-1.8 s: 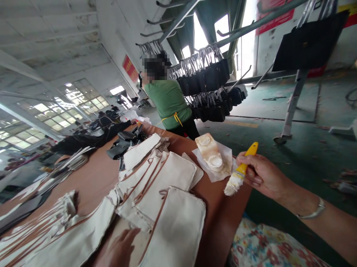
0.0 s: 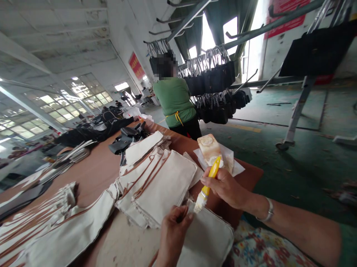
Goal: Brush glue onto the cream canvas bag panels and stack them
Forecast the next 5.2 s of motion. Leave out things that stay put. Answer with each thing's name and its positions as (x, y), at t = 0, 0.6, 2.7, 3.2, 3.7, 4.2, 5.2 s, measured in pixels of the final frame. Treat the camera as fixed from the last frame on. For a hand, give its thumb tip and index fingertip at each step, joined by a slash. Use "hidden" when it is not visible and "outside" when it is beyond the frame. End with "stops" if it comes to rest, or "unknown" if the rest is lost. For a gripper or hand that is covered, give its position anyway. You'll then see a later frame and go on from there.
yellow-handled glue brush: (207, 188) (210, 180) hidden hidden (272, 185) (275, 184) (223, 159)
cream canvas panel with brown trim: (204, 239) (211, 241) (166, 194) (175, 191) (188, 220) (193, 233) (198, 213)
left hand: (194, 213)/(192, 216) (205, 223)/(203, 227) (156, 172)/(155, 172) (165, 175)/(162, 173) (167, 216)/(168, 211) (170, 234)/(173, 231) (183, 203)/(183, 211)

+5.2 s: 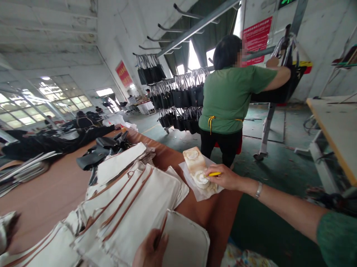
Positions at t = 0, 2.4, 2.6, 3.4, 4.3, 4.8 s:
yellow-handled glue brush: (210, 175) (217, 203) (228, 193) (239, 176) (240, 185) (241, 186)
cream canvas panel with brown trim: (183, 243) hidden outside (176, 258) (201, 253) (204, 252)
right hand: (209, 179)/(206, 179) (212, 199)/(217, 202) (225, 182)/(227, 185) (241, 165)/(250, 176) (240, 177)/(247, 186) (242, 177)/(249, 187)

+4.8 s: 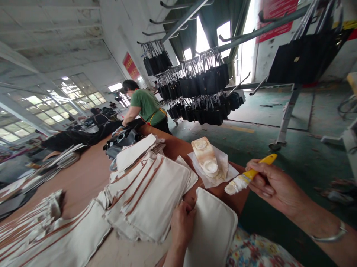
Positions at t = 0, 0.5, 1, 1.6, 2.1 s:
yellow-handled glue brush: (249, 175) (251, 172) (236, 172) (222, 179) (220, 183)
cream canvas panel with brown trim: (211, 230) (212, 229) (211, 228) (218, 227) (219, 228)
left hand: (191, 211)/(191, 212) (192, 212)/(193, 212) (199, 197)/(196, 198) (208, 207)/(207, 203) (212, 211)/(210, 209)
right hand: (251, 167)/(258, 176) (253, 164)/(260, 174) (237, 164)/(242, 171) (218, 171)/(222, 175) (218, 176)/(221, 182)

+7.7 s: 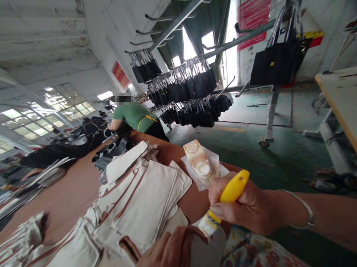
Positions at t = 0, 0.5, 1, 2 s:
yellow-handled glue brush: (220, 207) (251, 199) (246, 166) (199, 191)
right hand: (216, 212)/(222, 214) (245, 198)/(248, 205) (245, 156)/(248, 162) (197, 181)/(201, 184)

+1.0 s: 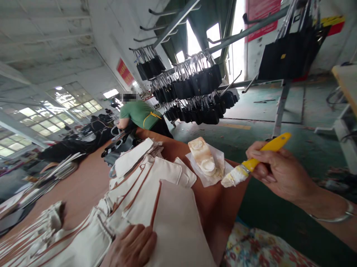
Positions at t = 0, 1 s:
yellow-handled glue brush: (252, 163) (204, 187)
right hand: (251, 153)/(254, 159) (203, 177)/(206, 179)

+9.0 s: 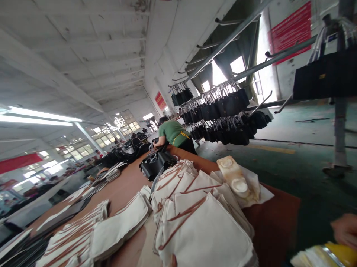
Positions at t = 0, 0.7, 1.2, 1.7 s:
yellow-handled glue brush: hidden (267, 178) (244, 173) (254, 178)
cream canvas panel with brown trim: (206, 237) (206, 237) (216, 230) (222, 238)

